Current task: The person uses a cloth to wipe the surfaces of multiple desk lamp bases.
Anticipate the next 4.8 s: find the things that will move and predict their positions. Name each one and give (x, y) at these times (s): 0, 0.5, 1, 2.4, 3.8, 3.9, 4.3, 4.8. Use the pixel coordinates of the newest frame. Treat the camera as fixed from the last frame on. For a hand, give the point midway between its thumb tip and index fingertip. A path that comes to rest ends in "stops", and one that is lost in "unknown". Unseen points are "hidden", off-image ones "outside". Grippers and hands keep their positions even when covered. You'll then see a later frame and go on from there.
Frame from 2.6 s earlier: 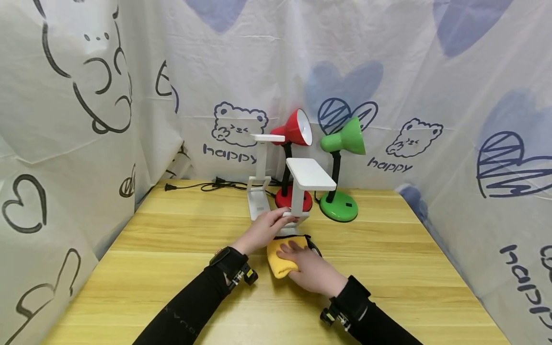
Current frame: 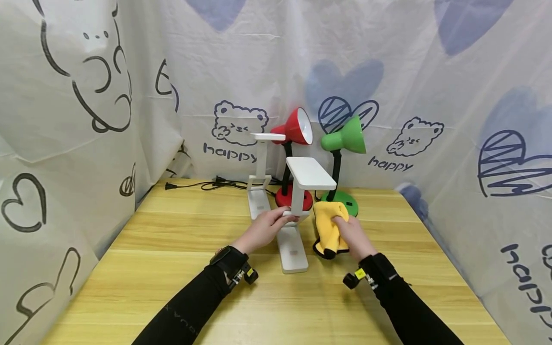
yellow cloth with black trim: (329, 227) (311, 237) (311, 243) (311, 238) (320, 268) (318, 262) (312, 241) (312, 242)
right hand: (328, 220) (302, 225) (304, 236) (305, 229) (311, 258) (310, 253) (305, 233) (304, 233)

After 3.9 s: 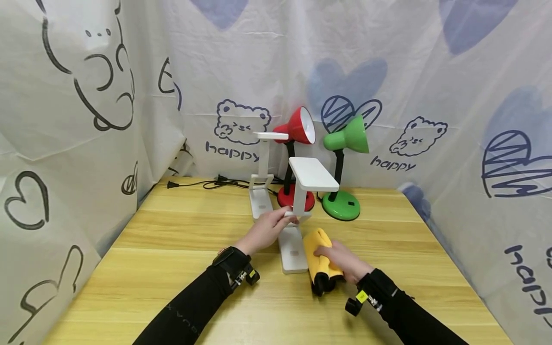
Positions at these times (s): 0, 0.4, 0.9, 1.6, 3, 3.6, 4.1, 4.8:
yellow cloth with black trim: (320, 262) (314, 240) (315, 241) (324, 277) (309, 226) (313, 226) (319, 227) (310, 226)
right hand: (312, 252) (307, 232) (306, 233) (313, 265) (290, 211) (293, 211) (307, 214) (290, 210)

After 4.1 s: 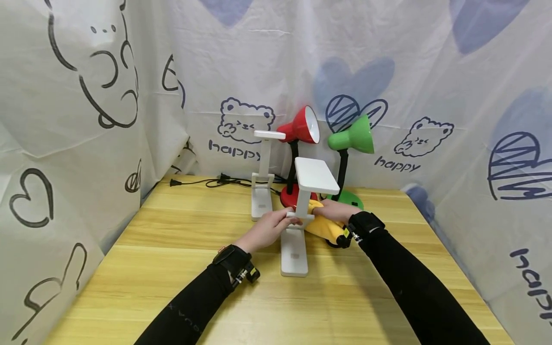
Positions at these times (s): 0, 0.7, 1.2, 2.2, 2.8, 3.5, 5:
yellow cloth with black trim: (323, 227) (314, 227) (317, 227) (316, 229) (319, 231) (313, 253) (271, 262)
right hand: (310, 214) (294, 210) (298, 212) (296, 211) (302, 214) (311, 253) (278, 258)

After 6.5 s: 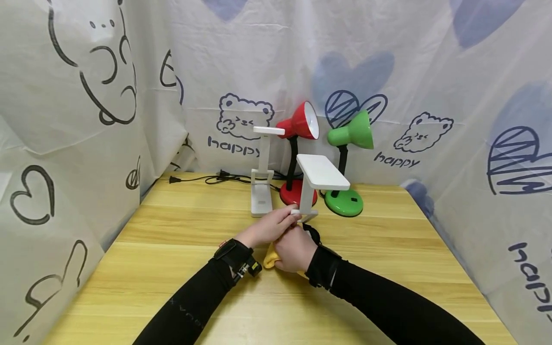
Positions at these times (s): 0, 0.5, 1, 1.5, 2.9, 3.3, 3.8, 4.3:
yellow cloth with black trim: (272, 258) (273, 261) (281, 284) (279, 280) (278, 278) (281, 287) (274, 266) (273, 258)
right hand: (278, 255) (282, 256) (285, 286) (284, 282) (283, 279) (285, 290) (283, 265) (279, 253)

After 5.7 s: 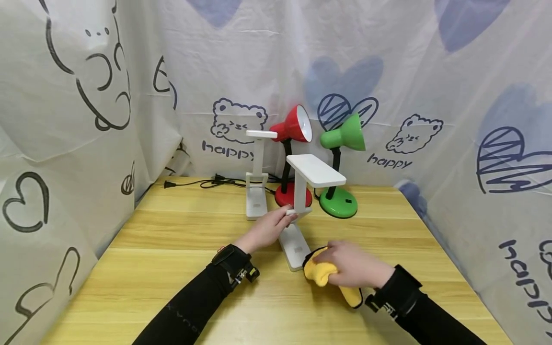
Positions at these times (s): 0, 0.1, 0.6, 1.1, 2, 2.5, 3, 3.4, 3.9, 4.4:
yellow cloth with black trim: (323, 273) (326, 260) (300, 260) (295, 267) (308, 273) (314, 272) (300, 274) (292, 275) (309, 272) (319, 271)
right hand: (316, 270) (321, 257) (301, 258) (290, 266) (302, 265) (308, 264) (297, 267) (289, 268) (305, 263) (314, 261)

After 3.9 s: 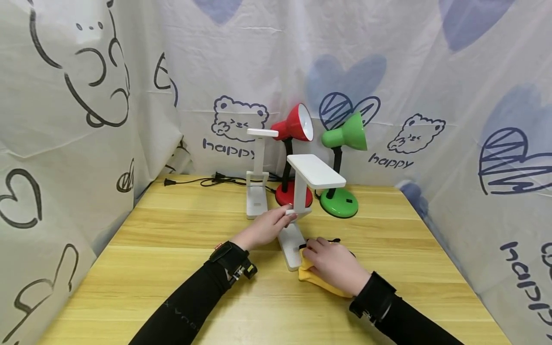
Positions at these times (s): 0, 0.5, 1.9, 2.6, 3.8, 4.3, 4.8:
yellow cloth with black trim: (309, 272) (319, 271) (287, 274) (315, 262) (372, 243) (380, 250) (381, 249)
white folding desk lamp: (299, 203) (299, 202) (299, 203) (299, 202) (294, 206) (264, 209) (219, 194)
left hand: (290, 219) (290, 219) (289, 219) (289, 218) (284, 223) (256, 228) (215, 211)
right hand: (305, 263) (314, 261) (285, 267) (310, 267) (385, 235) (390, 242) (392, 242)

